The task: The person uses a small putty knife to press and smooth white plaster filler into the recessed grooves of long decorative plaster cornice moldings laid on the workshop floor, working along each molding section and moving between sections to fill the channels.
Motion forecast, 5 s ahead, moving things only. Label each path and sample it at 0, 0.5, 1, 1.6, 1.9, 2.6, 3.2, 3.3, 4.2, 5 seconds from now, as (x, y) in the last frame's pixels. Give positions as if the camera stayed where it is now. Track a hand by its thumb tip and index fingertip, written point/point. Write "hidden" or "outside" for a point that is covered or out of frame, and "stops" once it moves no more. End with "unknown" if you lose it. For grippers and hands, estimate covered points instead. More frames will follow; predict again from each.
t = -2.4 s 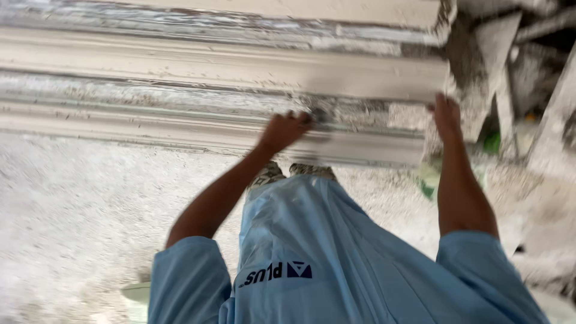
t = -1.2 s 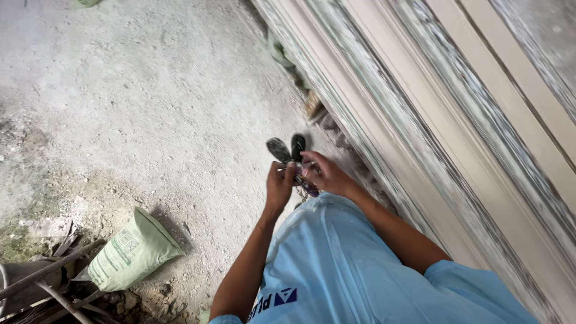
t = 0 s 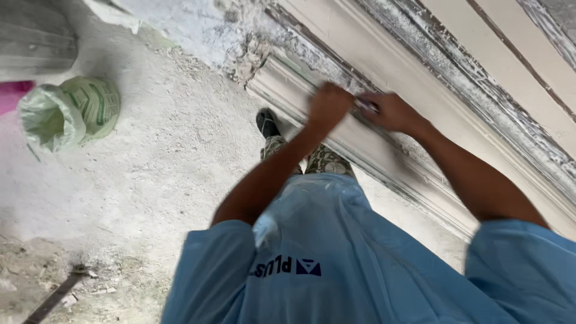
small putty knife: (362, 103) (330, 91) (284, 60) (326, 100) (320, 99) (420, 173) (487, 217) (486, 215) (540, 262) outside
left hand: (342, 98)/(341, 99) (317, 92)/(317, 93) (276, 63)/(272, 57) (304, 93)/(307, 86) (313, 97)/(319, 100) (412, 162)/(407, 159) (484, 209)/(479, 204) (488, 214)/(483, 207) (537, 255)/(535, 255) outside
right hand: (365, 112)/(358, 93) (336, 102)/(334, 89) (292, 70)/(286, 55) (382, 185)/(411, 184) (393, 199)/(431, 218) (379, 194)/(418, 213) (426, 227)/(432, 219) (455, 241)/(464, 240) (503, 291)/(508, 289) outside

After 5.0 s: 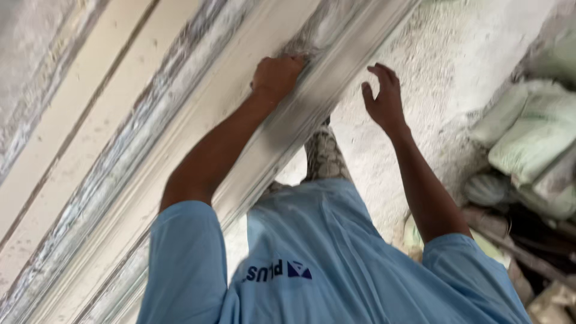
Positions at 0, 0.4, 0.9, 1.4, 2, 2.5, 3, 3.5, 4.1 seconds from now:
small putty knife: (305, 59) outside (289, 87) (199, 275) outside outside outside outside outside
left hand: (292, 66)/(295, 64) outside (300, 93)/(284, 84) (209, 270)/(195, 279) outside outside outside outside outside
right hand: (363, 86)/(370, 67) (352, 52)/(388, 8) (349, 47)/(358, 17) (207, 206)/(207, 200) outside outside outside outside outside

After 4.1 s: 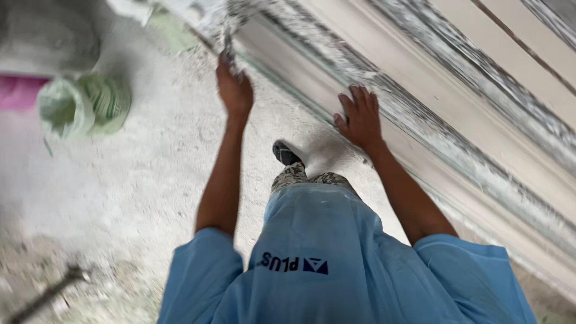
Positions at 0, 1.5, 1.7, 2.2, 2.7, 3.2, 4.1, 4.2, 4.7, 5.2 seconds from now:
small putty knife: (229, 50) (475, 240) (465, 230) (572, 307) outside outside outside outside outside outside
long green-edged cornice mold filled with plaster: (405, 157) (405, 157) (405, 157) (405, 157) (405, 157) (405, 157) (575, 285) outside (566, 266) (566, 266)
left hand: (250, 74)/(235, 58) (459, 242)/(470, 238) (452, 235)/(461, 232) (558, 309)/(568, 305) outside outside outside outside outside outside
right hand: (338, 116)/(343, 95) (430, 275)/(444, 273) (436, 289)/(446, 285) outside outside outside outside outside outside outside

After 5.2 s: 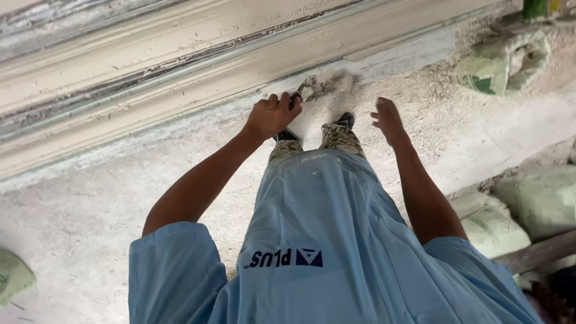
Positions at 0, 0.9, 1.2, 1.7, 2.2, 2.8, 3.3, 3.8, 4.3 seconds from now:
small putty knife: (303, 93) (284, 83) (319, 72) (331, 69) (330, 63) (365, 100) (383, 78) (388, 68) (361, 78)
long green-edged cornice mold filled with plaster: (252, 76) (252, 76) (252, 76) (252, 76) (252, 76) (264, 79) (311, 61) (340, 51) (341, 50)
left hand: (286, 103)/(292, 95) (269, 105)/(279, 89) (303, 93)/(310, 82) (326, 79)/(332, 74) (325, 75)/(331, 67) (379, 115)/(361, 99) (418, 84)/(387, 85) (399, 73)/(373, 81) (390, 67)/(364, 74)
right hand: (374, 88)/(374, 84) (377, 95)/(377, 90) (382, 90)/(382, 84) (379, 83)/(379, 78) (471, 28)/(481, 17) (482, 3)/(469, 17) outside outside/(449, 2) outside

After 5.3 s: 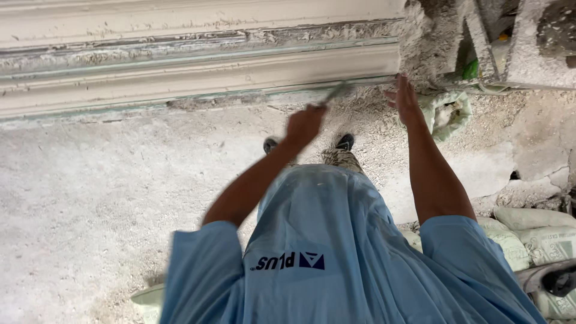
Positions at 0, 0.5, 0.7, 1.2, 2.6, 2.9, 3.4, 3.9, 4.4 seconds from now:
small putty knife: (331, 96) (381, 93) (382, 98) (269, 160) outside outside outside outside outside
left hand: (326, 105)/(330, 98) (377, 104)/(379, 95) (386, 104)/(392, 94) (278, 166)/(260, 157) outside outside outside outside outside
right hand: (402, 51)/(395, 55) (433, 55)/(389, 66) (429, 69)/(401, 75) (350, 124)/(349, 123) outside outside outside outside outside

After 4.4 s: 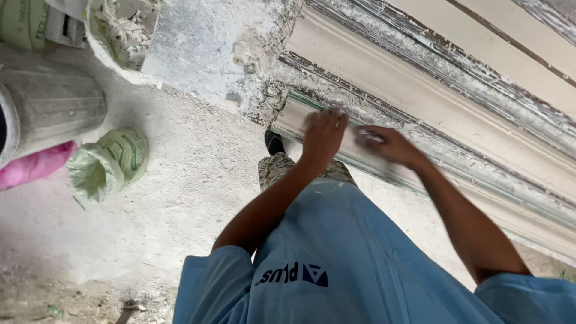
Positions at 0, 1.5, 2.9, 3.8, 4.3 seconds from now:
small putty knife: (362, 133) (415, 151) (460, 183) (435, 172) (530, 222)
left hand: (329, 123)/(327, 109) (400, 153)/(400, 153) (448, 175)/(445, 173) (420, 170)/(439, 168) (523, 221)/(526, 219)
right hand: (355, 139)/(351, 126) (411, 180)/(452, 196) (440, 190)/(479, 208) (466, 201)/(500, 217) (478, 218)/(496, 223)

